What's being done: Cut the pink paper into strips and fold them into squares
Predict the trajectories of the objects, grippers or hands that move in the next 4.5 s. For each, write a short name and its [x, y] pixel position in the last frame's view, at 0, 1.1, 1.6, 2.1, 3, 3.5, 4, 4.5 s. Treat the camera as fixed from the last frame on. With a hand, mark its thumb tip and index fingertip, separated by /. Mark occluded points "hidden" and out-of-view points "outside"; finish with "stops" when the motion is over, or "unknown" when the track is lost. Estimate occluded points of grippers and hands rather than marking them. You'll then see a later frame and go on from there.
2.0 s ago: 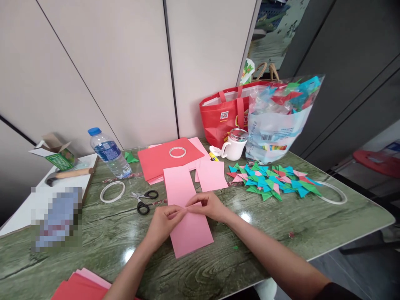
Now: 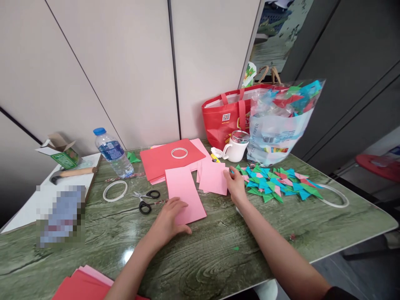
pink paper sheet: [184, 194] [178, 188] [187, 211] stops
left hand: [190, 229]/[189, 207] [164, 191]/[165, 189] [180, 200]/[184, 196] [182, 203]/[185, 199] [181, 202]/[179, 198] [182, 204]/[179, 198] [181, 203]/[178, 200] [179, 201]/[176, 198]
right hand: [226, 170]/[227, 165] [196, 203]/[195, 203] [194, 200]/[195, 200] [193, 202]/[190, 197] [192, 203]/[190, 198] [192, 203]/[190, 198] [193, 203]/[192, 197] [194, 201]/[193, 196]

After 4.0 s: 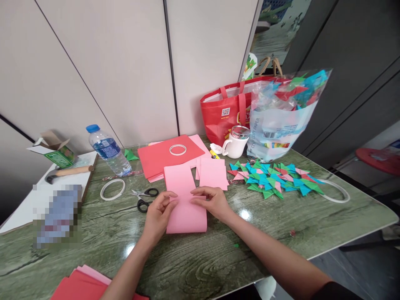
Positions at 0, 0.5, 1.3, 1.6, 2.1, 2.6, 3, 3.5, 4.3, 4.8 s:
pink paper sheet: [187, 213] [186, 212] [189, 213] [189, 205] [187, 202] [188, 200] [190, 198] stops
left hand: [179, 201]/[176, 199] [177, 200]/[174, 197] [182, 205]/[178, 193] [186, 207]/[176, 189] [190, 209]/[187, 200] [188, 207]/[187, 203] [188, 208]/[186, 200] [183, 203]/[183, 198] [178, 200]/[178, 204] [190, 206]/[195, 209]
right hand: [191, 202]/[191, 195] [192, 199]/[191, 195] [193, 197]/[191, 200] [198, 189]/[196, 192] [200, 188]/[197, 190] [200, 186]/[198, 188] [201, 185]/[199, 187] stops

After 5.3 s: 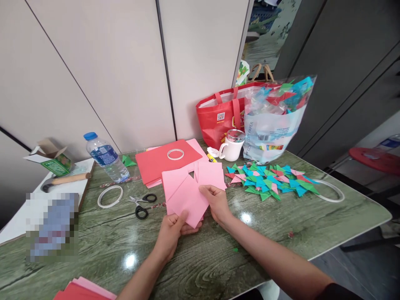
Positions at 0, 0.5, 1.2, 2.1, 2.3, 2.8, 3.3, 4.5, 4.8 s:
pink paper sheet: [188, 201] [189, 201] [188, 199] [177, 211] [185, 230] [191, 249] [188, 242] [209, 177] [215, 184]
pink paper sheet: [173, 179] [173, 179] [173, 179] [173, 179] [173, 179] [173, 179] [173, 179] [173, 179] [178, 195]
left hand: [190, 212]/[198, 219] [197, 217]/[203, 228] [198, 220]/[203, 229] [169, 200]/[169, 212] [181, 212]/[171, 228] [191, 223]/[174, 233] [187, 218]/[179, 232] [186, 231]/[187, 212] [180, 212]/[185, 213]
right hand: [200, 188]/[199, 190] [201, 187]/[199, 190] [202, 187]/[201, 188] [190, 209]/[187, 202] [192, 209]/[186, 191] [195, 219]/[191, 223] [191, 213]/[191, 212] [203, 188]/[202, 178] [203, 195]/[193, 187]

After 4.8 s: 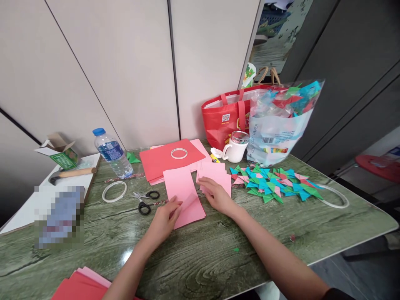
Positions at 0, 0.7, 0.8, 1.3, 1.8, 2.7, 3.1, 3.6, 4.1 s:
pink paper sheet: [182, 192] [182, 205] [182, 205] [187, 206] [188, 210] stops
left hand: [182, 209]/[187, 210] [167, 192]/[164, 187] [172, 197]/[168, 186] [176, 199]/[174, 186] [178, 200]/[177, 192] stops
right hand: [205, 193]/[196, 185] [195, 204]/[193, 205] [195, 203]/[193, 204] [195, 200]/[193, 188] [194, 202]/[190, 191] [194, 202]/[191, 190] [194, 202]/[192, 190] [194, 201]/[191, 191] [194, 198]/[192, 193]

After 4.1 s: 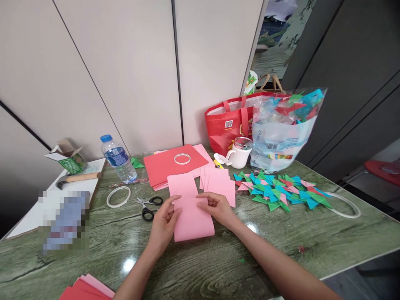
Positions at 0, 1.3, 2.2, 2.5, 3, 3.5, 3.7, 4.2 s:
pink paper sheet: [194, 219] [196, 223] [195, 224] [195, 225] [194, 225] [196, 205] [193, 207] [192, 206]
left hand: [182, 210]/[181, 197] [186, 212]/[187, 203] [183, 208]/[184, 198] [185, 210]/[188, 207] [184, 210]/[189, 207] [186, 212]/[185, 198] [193, 216]/[190, 205] [189, 213]/[187, 207]
right hand: [198, 205]/[196, 199] [199, 204]/[195, 203] [197, 206]/[194, 205] [197, 206]/[194, 205] [197, 207]/[195, 207] [206, 192]/[205, 194] stops

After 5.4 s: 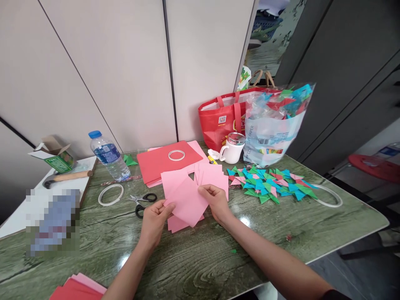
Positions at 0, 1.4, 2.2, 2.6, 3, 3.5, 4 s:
pink paper sheet: [188, 202] [188, 200] [188, 200] [188, 197] [188, 197] [175, 196] [192, 243]
left hand: [177, 204]/[177, 203] [184, 207]/[188, 209] [190, 211]/[194, 219] [195, 215]/[198, 221] [186, 208]/[192, 216] [164, 199]/[165, 209] [189, 222]/[173, 233]
right hand: [199, 189]/[199, 191] [200, 187]/[200, 189] [200, 188]/[199, 190] [202, 187]/[201, 188] [201, 187]/[200, 188] [192, 196]/[192, 193] [189, 218]/[182, 211]

